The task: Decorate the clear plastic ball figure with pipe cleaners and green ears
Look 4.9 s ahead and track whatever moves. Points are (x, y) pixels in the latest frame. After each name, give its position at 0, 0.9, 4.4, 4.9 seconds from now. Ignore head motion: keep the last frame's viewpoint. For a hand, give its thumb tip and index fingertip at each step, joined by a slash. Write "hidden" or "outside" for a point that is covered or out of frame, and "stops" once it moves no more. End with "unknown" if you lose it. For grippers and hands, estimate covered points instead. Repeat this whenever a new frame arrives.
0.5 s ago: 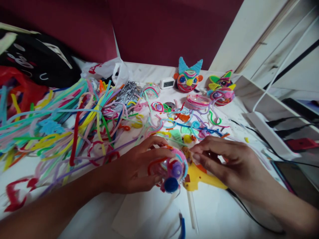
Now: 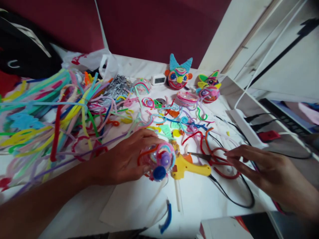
left hand: (150, 170)/(164, 145) (151, 171)/(174, 148) (142, 177)/(159, 152) (142, 176)/(158, 153)
right hand: (233, 162)/(225, 158) (201, 172)/(185, 157) unknown

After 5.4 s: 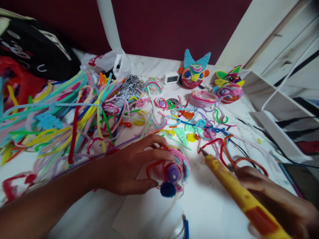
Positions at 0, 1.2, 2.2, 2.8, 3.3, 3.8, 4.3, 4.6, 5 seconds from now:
clear plastic ball figure with blue pom-pom nose: (169, 171) (168, 174) (168, 173) (170, 172) (173, 165) (174, 162) stops
left hand: (157, 185)/(175, 161) (160, 188)/(179, 157) (158, 187)/(177, 156) (158, 186)/(176, 154) (160, 177)/(167, 151) (160, 173)/(172, 146) (161, 176)/(169, 141) (163, 176)/(169, 142) (165, 177)/(170, 144)

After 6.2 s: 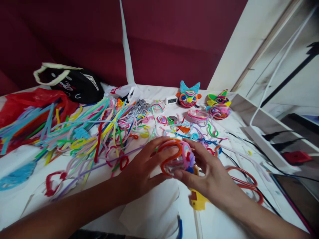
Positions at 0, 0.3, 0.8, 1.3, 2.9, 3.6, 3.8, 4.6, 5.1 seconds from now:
clear plastic ball figure with blue pom-pom nose: (176, 158) (182, 155) (184, 157) (180, 129) (189, 110) (197, 123) (198, 127) (196, 129) (190, 126)
left hand: (170, 174)/(178, 151) (176, 174)/(181, 143) (179, 152)/(179, 134) (173, 123)/(178, 115) (188, 113)/(189, 98) (212, 144)/(189, 95) (210, 153)/(191, 100) (200, 155)/(186, 108) (195, 147)/(179, 107)
right hand: (174, 171)/(177, 144) (179, 166)/(184, 135) (191, 165)/(186, 138) (193, 127)/(190, 111) (189, 128)/(200, 91) (195, 144)/(225, 92) (198, 146)/(226, 94) (200, 149)/(216, 104) (203, 145)/(218, 105)

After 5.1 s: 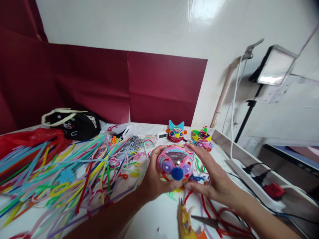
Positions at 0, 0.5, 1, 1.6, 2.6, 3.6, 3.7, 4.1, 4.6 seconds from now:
clear plastic ball figure with blue pom-pom nose: (175, 165) (179, 170) (181, 173) (179, 169) (123, 155) (142, 175) (144, 176) (146, 182) (148, 187)
mint green pipe cleaner ear: (167, 190) (167, 190) (167, 190) (167, 190) (167, 190) (167, 190) (166, 186) (168, 176) (162, 169)
left hand: (181, 186)/(166, 148) (186, 194)/(169, 148) (191, 203)/(175, 150) (188, 187)/(175, 152) (131, 167)/(121, 143) (149, 195)/(137, 157) (149, 198)/(138, 159) (151, 206)/(140, 164) (152, 216)/(144, 167)
right hand: (188, 183)/(192, 148) (187, 187)/(190, 152) (182, 195)/(189, 155) (184, 195)/(193, 151) (187, 194)/(181, 189) (169, 188)/(169, 184) (167, 189)/(169, 184) (176, 174)/(171, 174) (173, 168)/(172, 161)

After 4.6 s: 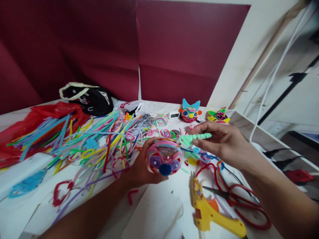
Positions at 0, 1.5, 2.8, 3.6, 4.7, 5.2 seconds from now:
mint green pipe cleaner ear: (192, 139) (189, 148) (181, 140) (175, 132) (174, 134) (177, 135)
left hand: (168, 181)/(159, 141) (169, 186)/(158, 141) (164, 180)/(158, 140) (164, 164)/(162, 143) (165, 165)/(162, 142) (166, 168)/(161, 141)
right hand: (193, 143)/(191, 136) (191, 151)/(190, 143) (184, 145)/(179, 138) (170, 141)/(176, 132) (176, 129)/(174, 130) (181, 133)/(176, 128)

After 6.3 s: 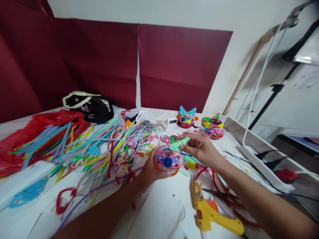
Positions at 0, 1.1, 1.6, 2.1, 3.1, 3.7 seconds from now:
clear plastic ball figure with blue pom-pom nose: (168, 160) (169, 160) (170, 161) (173, 166) (174, 171) (174, 171)
mint green pipe cleaner ear: (179, 143) (180, 142) (182, 145) (185, 152) (187, 161) (187, 161)
mint green pipe cleaner ear: hidden hidden hidden hidden (193, 149) (193, 137)
left hand: (172, 173)/(165, 149) (170, 176)/(164, 146) (174, 178)/(167, 149) (178, 181)/(171, 154) (177, 189)/(171, 155) (177, 191)/(172, 157)
right hand: (179, 150)/(177, 142) (186, 148)/(185, 150) (186, 160)/(184, 156) (185, 154)/(182, 150) (190, 146)/(190, 144) (197, 134)/(196, 135)

